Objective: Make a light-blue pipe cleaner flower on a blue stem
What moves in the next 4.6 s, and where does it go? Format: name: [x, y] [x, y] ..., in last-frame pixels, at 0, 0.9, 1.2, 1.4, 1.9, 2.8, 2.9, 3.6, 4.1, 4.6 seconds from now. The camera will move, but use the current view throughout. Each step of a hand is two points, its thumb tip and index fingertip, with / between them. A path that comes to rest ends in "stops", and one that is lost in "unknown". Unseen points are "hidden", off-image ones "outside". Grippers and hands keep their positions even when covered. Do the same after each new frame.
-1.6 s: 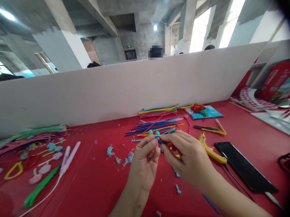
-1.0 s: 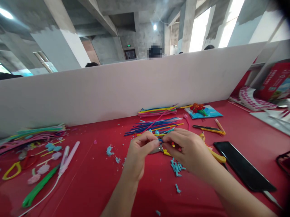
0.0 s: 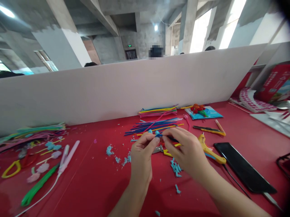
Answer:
blue pipe cleaner: [172, 140] [213, 145] [226, 155] [230, 158] [225, 161] [157, 134] [158, 134] [195, 137] [209, 152] [159, 139]
left hand: [159, 138]/[159, 141] [163, 148]/[164, 153] [163, 148]/[165, 153] [164, 150]/[165, 153] [161, 147]/[161, 153] [157, 135]/[160, 138] [158, 135]/[161, 138] [156, 138]/[156, 144] [156, 139]/[156, 146] [157, 137]/[158, 146]
right hand: [166, 138]/[164, 141] [167, 148]/[163, 149] [168, 149]/[164, 150] [168, 148]/[167, 151] [165, 144]/[164, 148] [160, 137]/[157, 138] [161, 136]/[157, 138] [162, 143]/[157, 141] [162, 143]/[158, 142] [163, 140]/[159, 140]

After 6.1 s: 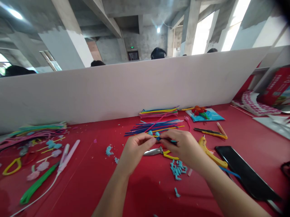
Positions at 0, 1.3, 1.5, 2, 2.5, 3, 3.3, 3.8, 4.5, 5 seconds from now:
blue pipe cleaner: [174, 143] [191, 133] [169, 143] [162, 142] [164, 138] [162, 142] [175, 143] [177, 142] [203, 138] [181, 160]
left hand: [156, 140]/[158, 144] [156, 139]/[156, 144] [156, 140]/[157, 145] [159, 143]/[161, 147] [156, 141]/[157, 147] [157, 142]/[158, 146] [157, 142]/[158, 146] [157, 142]/[155, 146] [158, 153]/[157, 155] [159, 153]/[158, 155]
right hand: [162, 141]/[159, 142] [163, 140]/[161, 143] [164, 141]/[161, 144] [167, 143]/[166, 147] [164, 142]/[161, 141] [164, 142]/[161, 146] [164, 142]/[162, 146] [167, 142]/[163, 145] [167, 151]/[166, 157] [162, 148]/[163, 148]

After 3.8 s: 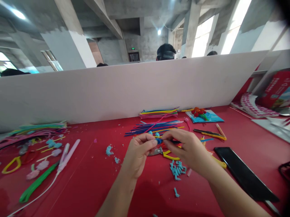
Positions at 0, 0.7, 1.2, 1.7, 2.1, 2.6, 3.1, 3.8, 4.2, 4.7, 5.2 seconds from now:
blue pipe cleaner: [177, 142] [202, 137] [181, 159] [198, 155] [167, 153] [201, 161] [167, 147] [156, 136] [203, 145] [197, 155] [167, 155]
left hand: [158, 142]/[155, 145] [159, 152]/[157, 154] [160, 151]/[159, 154] [153, 139]/[155, 143] [164, 152]/[162, 154] [154, 139]/[156, 143] [165, 148]/[164, 150] [154, 138]/[153, 142] [157, 151]/[160, 158] [152, 139]/[152, 143] [162, 155]/[162, 159]
right hand: [167, 142]/[163, 144] [167, 150]/[166, 156] [163, 147]/[164, 147] [160, 145]/[159, 150] [165, 147]/[168, 153] [161, 144]/[160, 149] [166, 141]/[167, 146] [160, 142]/[157, 146] [166, 149]/[168, 155] [159, 144]/[158, 149] [166, 148]/[166, 152]

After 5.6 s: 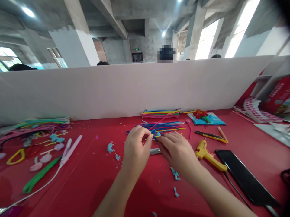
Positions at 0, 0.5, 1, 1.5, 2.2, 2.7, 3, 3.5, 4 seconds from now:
blue pipe cleaner: [154, 133] [170, 138] [170, 135] [166, 134] [173, 138] [167, 142] [167, 143] [165, 145] [158, 144]
left hand: [151, 135]/[152, 141] [161, 141]/[163, 144] [161, 136]/[161, 136] [160, 138]/[160, 137] [157, 136]/[158, 134] [162, 138]/[159, 137] [162, 138]/[159, 137] [163, 141]/[160, 139] [161, 141]/[160, 141]
right hand: [160, 143]/[159, 147] [165, 136]/[164, 139] [165, 134]/[164, 136] [172, 131]/[168, 131] [181, 122]/[176, 120] [169, 139]/[160, 136] [170, 140]/[161, 137] [168, 143]/[165, 140] [165, 147]/[158, 148]

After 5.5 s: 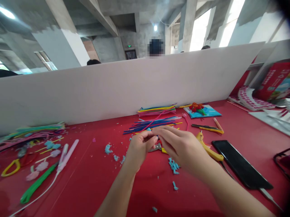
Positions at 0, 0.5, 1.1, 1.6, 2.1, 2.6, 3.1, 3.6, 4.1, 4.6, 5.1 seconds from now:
blue pipe cleaner: hidden [182, 159] [163, 140] [162, 149] [171, 169] [160, 191] [153, 185] [145, 188] [147, 209] [149, 204] [158, 166]
left hand: [159, 138]/[160, 137] [160, 141]/[163, 143] [146, 130]/[146, 138] [146, 133]/[144, 144] [149, 140]/[146, 149] [155, 160]/[158, 156] [156, 163]/[159, 162] [157, 162]/[157, 168] [158, 168]/[158, 175] [159, 168]/[160, 170] [159, 170]/[161, 173]
right hand: [167, 137]/[158, 136] [168, 138]/[166, 145] [167, 143]/[163, 147] [184, 171]/[171, 167] [162, 140]/[161, 144] [154, 165]/[156, 169] [158, 170]/[163, 175] [167, 155]/[173, 167] [163, 162]/[161, 165] [159, 163]/[159, 164] [159, 166]/[160, 167]

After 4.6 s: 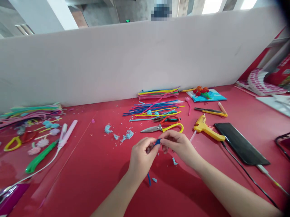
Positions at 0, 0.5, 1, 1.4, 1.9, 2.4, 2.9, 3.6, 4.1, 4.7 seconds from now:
blue pipe cleaner: [149, 175] [158, 143] [145, 177] [147, 175] [133, 159] [142, 155] [143, 156] [157, 146] [192, 153] [142, 161]
yellow hot glue gun: [205, 128] [205, 128] [205, 128] [205, 128] [205, 128] [202, 126] [206, 121] [169, 132] [176, 125] [175, 140]
left hand: [159, 145]/[160, 147] [159, 146]/[160, 150] [159, 143]/[160, 143] [160, 144]/[160, 147] [148, 134]/[147, 138] [155, 139]/[155, 140] [154, 137]/[152, 138] [196, 152]/[196, 151] [200, 161]/[193, 134] [150, 141]/[151, 142]
right hand: [160, 140]/[160, 142] [160, 142]/[160, 144] [160, 140]/[160, 141] [161, 141]/[161, 143] [171, 129]/[166, 125] [204, 128]/[200, 123] [203, 123]/[200, 120] [177, 140]/[174, 144] [177, 137]/[174, 138] [170, 151]/[171, 146]

